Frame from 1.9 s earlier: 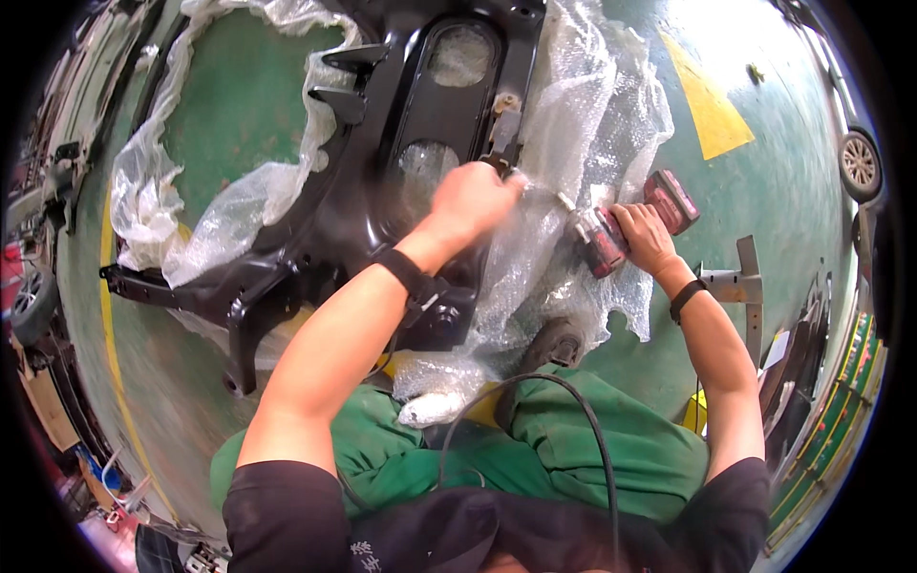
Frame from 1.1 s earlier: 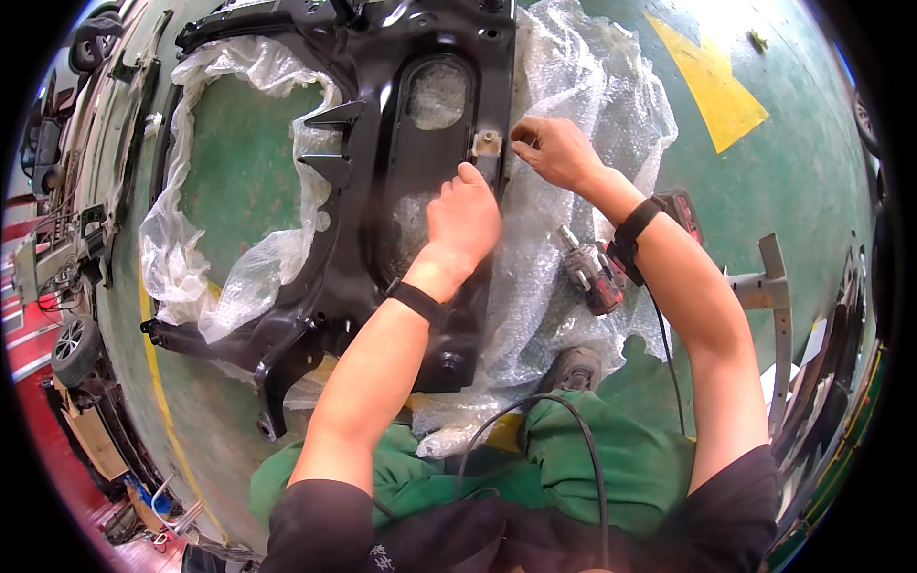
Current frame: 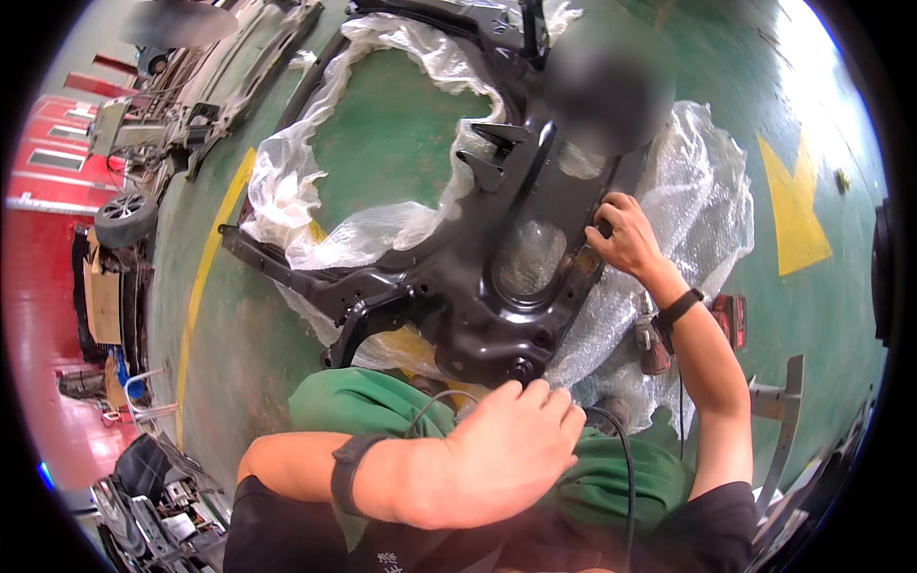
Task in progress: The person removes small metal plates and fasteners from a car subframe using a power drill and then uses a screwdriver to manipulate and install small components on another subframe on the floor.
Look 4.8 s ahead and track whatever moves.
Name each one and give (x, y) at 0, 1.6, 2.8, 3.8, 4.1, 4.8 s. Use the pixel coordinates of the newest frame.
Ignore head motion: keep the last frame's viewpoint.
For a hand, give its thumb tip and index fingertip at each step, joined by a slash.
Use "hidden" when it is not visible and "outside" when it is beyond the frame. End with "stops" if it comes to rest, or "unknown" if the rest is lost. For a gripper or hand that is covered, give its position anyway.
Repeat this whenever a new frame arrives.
left hand: (559, 453)/(552, 422) (578, 338)/(584, 321) (562, 333)/(558, 305) (579, 329)/(573, 304) (581, 328)/(579, 306) (574, 324)/(569, 305)
right hand: (593, 228)/(601, 219) (606, 213)/(611, 206) (612, 213)/(618, 203) (604, 217)/(616, 200) (598, 214)/(611, 199) (597, 213)/(608, 202)

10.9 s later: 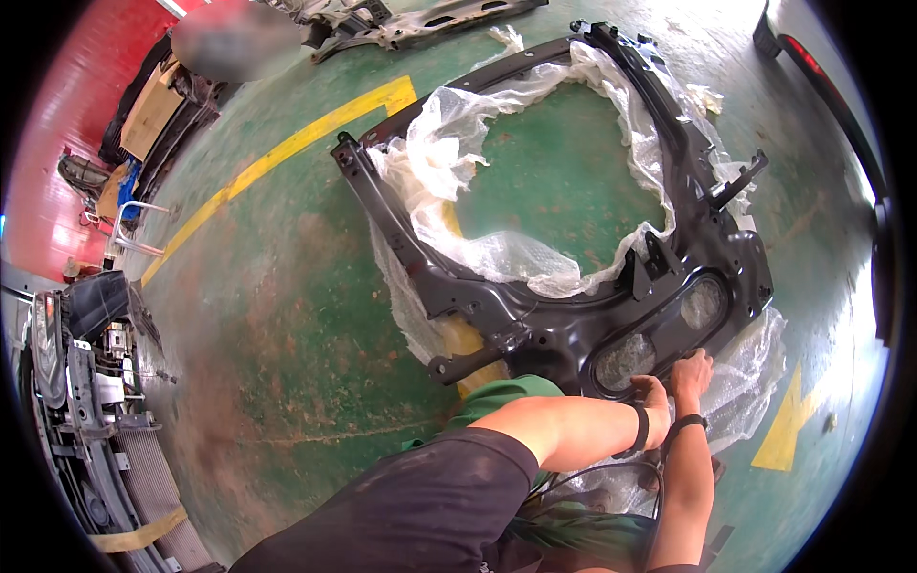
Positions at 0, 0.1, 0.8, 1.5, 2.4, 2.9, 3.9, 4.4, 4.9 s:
right hand: (691, 359)/(695, 355) (691, 359)/(695, 355) (690, 360)/(700, 352) (690, 361)/(697, 353) (688, 358)/(696, 349) (690, 357)/(697, 349) (678, 358)/(689, 352) (689, 423)/(695, 426) (663, 421)/(666, 428)

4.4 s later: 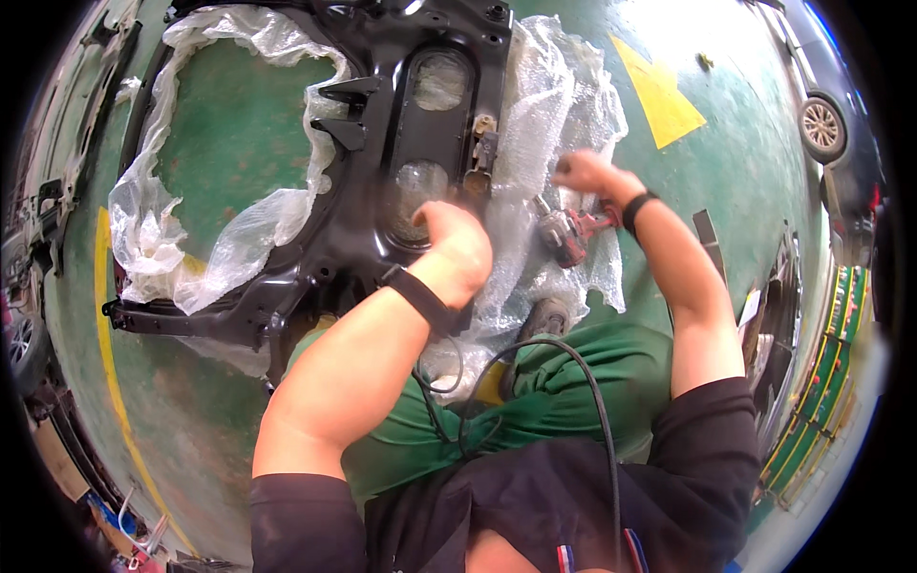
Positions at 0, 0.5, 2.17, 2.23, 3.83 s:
left hand: (459, 251)/(453, 239) (468, 275)/(465, 259) (474, 275)/(473, 259) (474, 275)/(472, 259) (468, 281)/(464, 263)
right hand: (553, 179)/(564, 174) (531, 199)/(543, 199) (545, 208)/(543, 200) stops

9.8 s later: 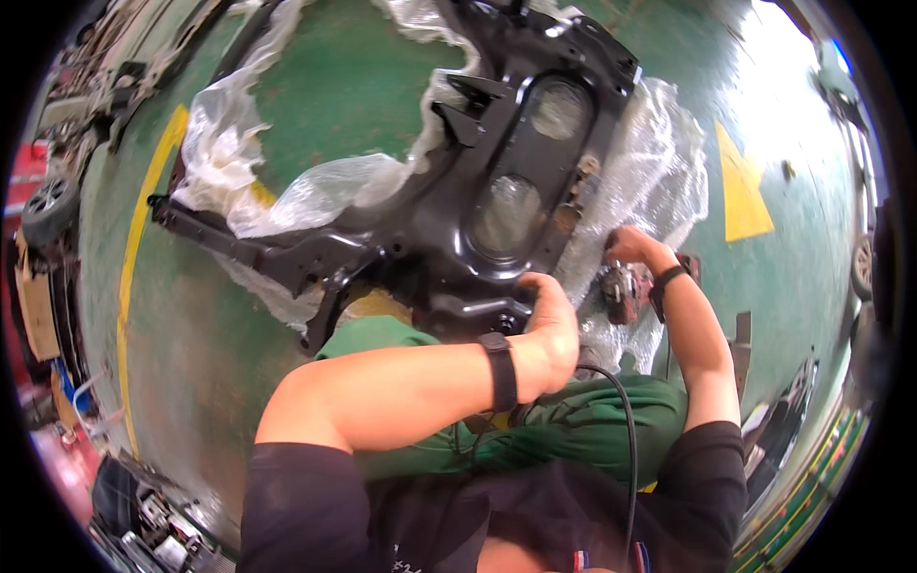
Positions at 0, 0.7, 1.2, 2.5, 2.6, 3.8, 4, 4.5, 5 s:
left hand: (528, 349)/(533, 321) (527, 381)/(523, 346) (552, 469)/(543, 440) (72, 455)/(66, 436) (104, 477)/(100, 457) unknown
right hand: (610, 254)/(611, 248) (636, 231)/(637, 224) (779, 476)/(769, 476) (507, 563)/(513, 554) (509, 538)/(520, 530) unknown

